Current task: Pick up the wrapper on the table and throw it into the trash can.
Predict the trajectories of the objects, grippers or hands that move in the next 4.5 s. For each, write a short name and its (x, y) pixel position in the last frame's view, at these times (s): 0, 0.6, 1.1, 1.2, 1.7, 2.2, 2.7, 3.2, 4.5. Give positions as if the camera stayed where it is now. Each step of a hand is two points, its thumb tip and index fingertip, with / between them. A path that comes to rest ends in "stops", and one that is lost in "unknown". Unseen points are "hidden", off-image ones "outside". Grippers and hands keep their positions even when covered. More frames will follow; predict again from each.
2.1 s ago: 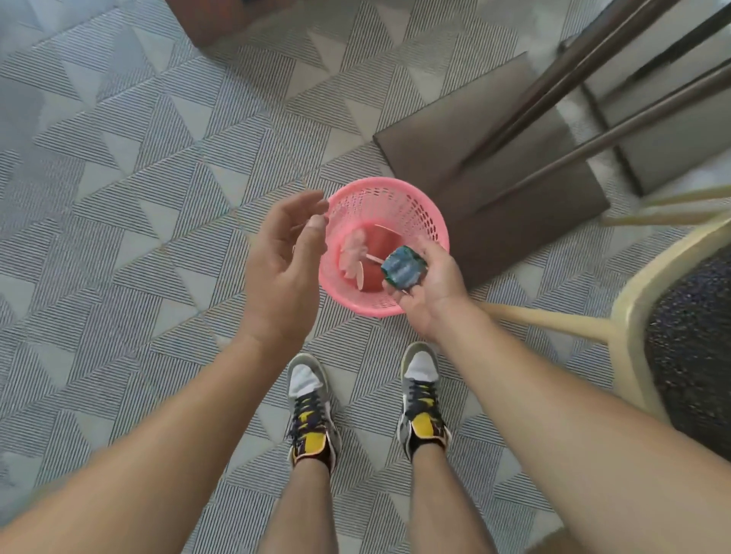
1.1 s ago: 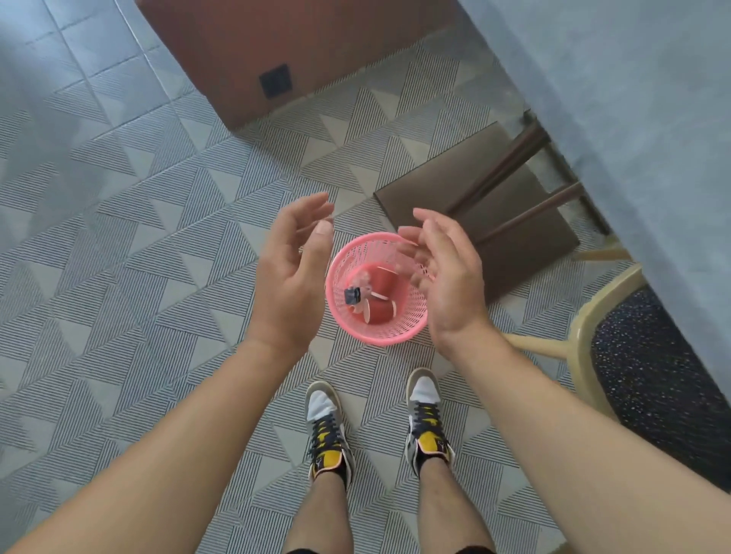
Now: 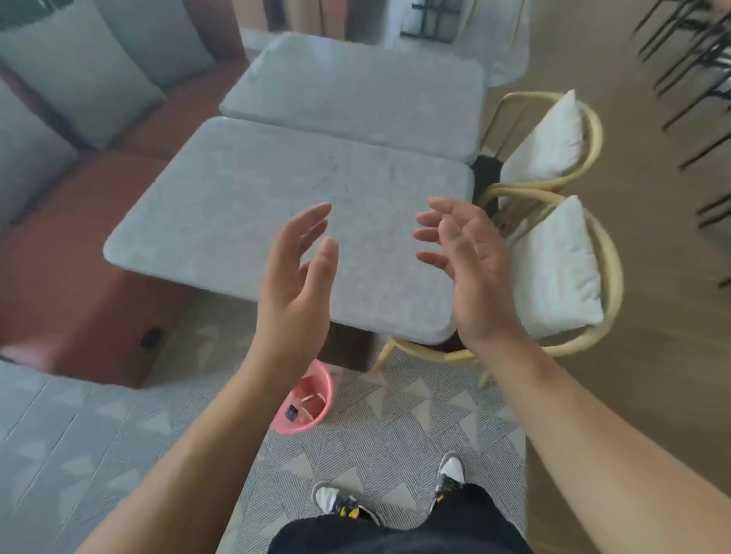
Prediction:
left hand: (326, 239)/(330, 210) outside outside outside outside outside outside outside outside
right hand: (446, 217)/(432, 205) outside outside outside outside outside outside outside outside

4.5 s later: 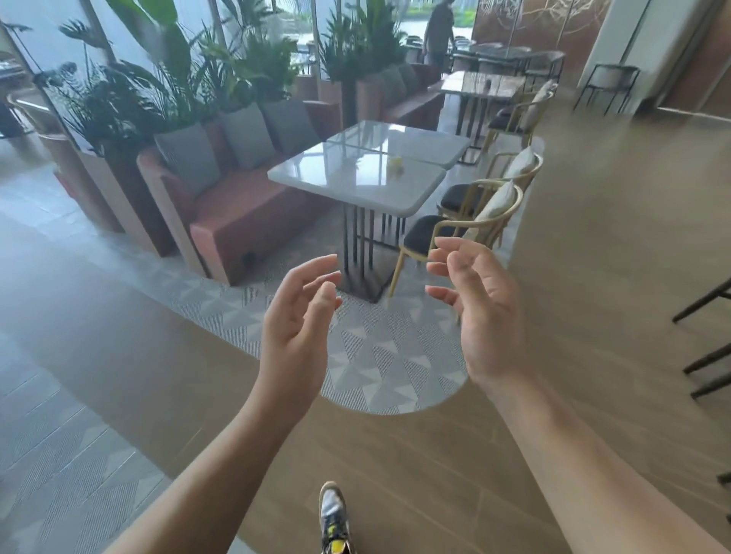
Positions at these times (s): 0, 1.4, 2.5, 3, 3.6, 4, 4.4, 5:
crumpled yellow wrapper: (394, 166) (394, 166) (394, 166) (389, 164) (412, 136) (454, 128) (511, 139) (611, 210)
left hand: (325, 282)/(334, 262) (408, 102)/(410, 99) (384, 123)/(385, 125) (382, 135)/(382, 138) (399, 120)/(401, 119) (440, 114)/(445, 113) (493, 121)/(501, 122) (604, 174)/(619, 180)
right hand: (454, 254)/(436, 246) (443, 96)/(439, 96) (392, 145)/(398, 141) (390, 168)/(387, 164) (409, 137)/(411, 132) (450, 127)/(453, 122) (504, 136)/(508, 133) (599, 207)/(611, 199)

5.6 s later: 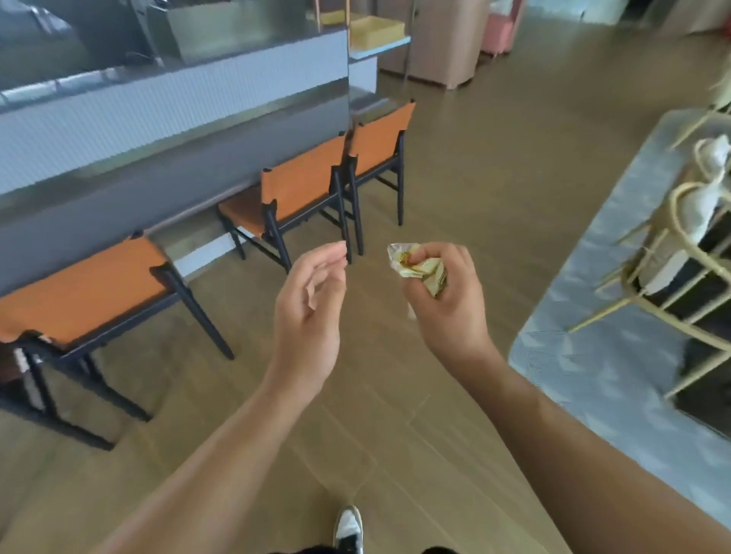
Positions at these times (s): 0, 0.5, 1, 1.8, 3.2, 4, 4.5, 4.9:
crumpled yellow wrapper: (417, 267) (538, 189) (633, 114) (637, 49) outside outside outside outside
left hand: (334, 268)/(340, 250) (459, 159)/(469, 151) (563, 91)/(574, 85) (598, 26)/(604, 27) (710, 3)/(717, 2) outside outside outside
right hand: (407, 279)/(410, 263) (525, 187)/(534, 174) (623, 109)/(635, 95) (630, 44)/(637, 33) outside outside outside outside

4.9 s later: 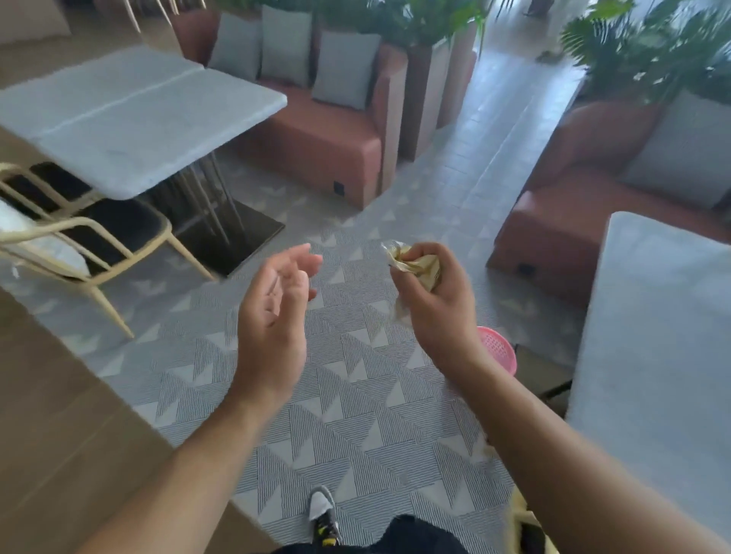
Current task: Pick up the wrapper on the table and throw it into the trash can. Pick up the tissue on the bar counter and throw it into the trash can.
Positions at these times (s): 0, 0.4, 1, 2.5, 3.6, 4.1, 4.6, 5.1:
crumpled yellow wrapper: (413, 267) (512, 216) (603, 185) (481, 345) (480, 348) (480, 348) hidden hidden
left hand: (300, 268)/(315, 250) (422, 189)/(436, 178) (549, 155)/(560, 146) (484, 316)/(490, 315) (573, 210)/(586, 214) (649, 207)/(672, 219) outside unknown
right hand: (395, 265)/(405, 263) (496, 215)/(506, 215) (589, 185)/(601, 185) (493, 347)/(501, 353) (594, 257)/(600, 252) (689, 274)/(703, 280) outside unknown

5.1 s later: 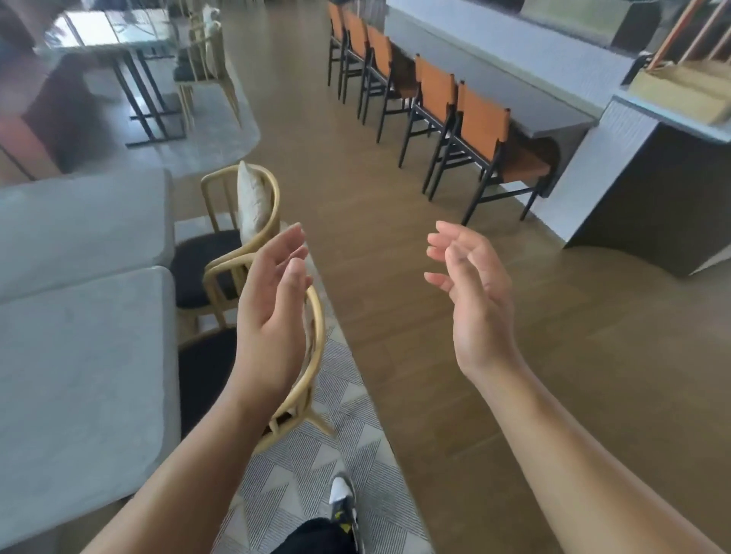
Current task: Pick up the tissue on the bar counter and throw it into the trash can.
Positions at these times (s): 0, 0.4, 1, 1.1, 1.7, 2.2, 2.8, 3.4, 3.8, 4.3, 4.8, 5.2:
left hand: (291, 260)/(300, 228) (363, 147)/(366, 127) (386, 66)/(389, 56) (393, 62)/(397, 53) (437, 21)/(435, 17) (424, 13)/(425, 8) outside outside outside outside outside outside
right hand: (454, 245)/(437, 226) (480, 142)/(468, 135) (474, 63)/(465, 60) (476, 59)/(467, 56) (493, 21)/(483, 20) (472, 13)/(465, 13) outside outside outside outside outside outside

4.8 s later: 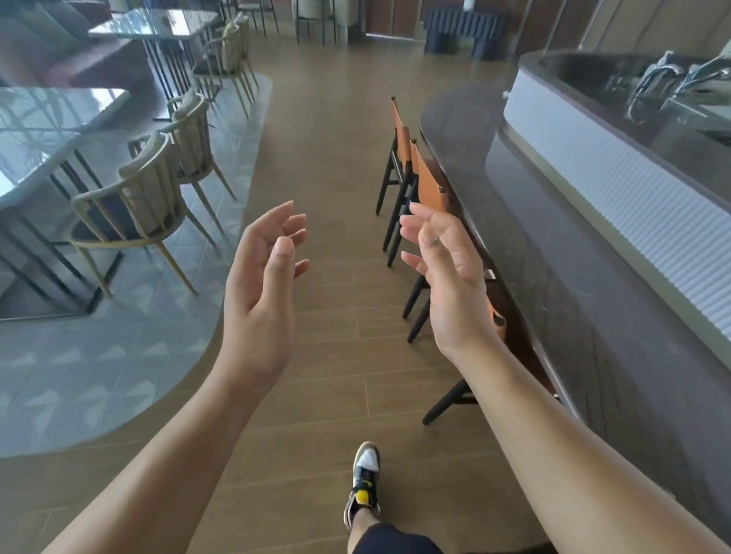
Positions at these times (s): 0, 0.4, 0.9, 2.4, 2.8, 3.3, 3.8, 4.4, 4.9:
left hand: (277, 236)/(293, 205) (300, 98)/(307, 87) (290, 60)/(296, 55) outside outside outside outside outside (490, 8)/(497, 9)
right hand: (424, 227)/(409, 207) (393, 97)/(386, 92) (356, 62)/(352, 60) (354, 1)/(353, 6) outside outside outside (473, 4)/(477, 9) (499, 13)/(501, 17)

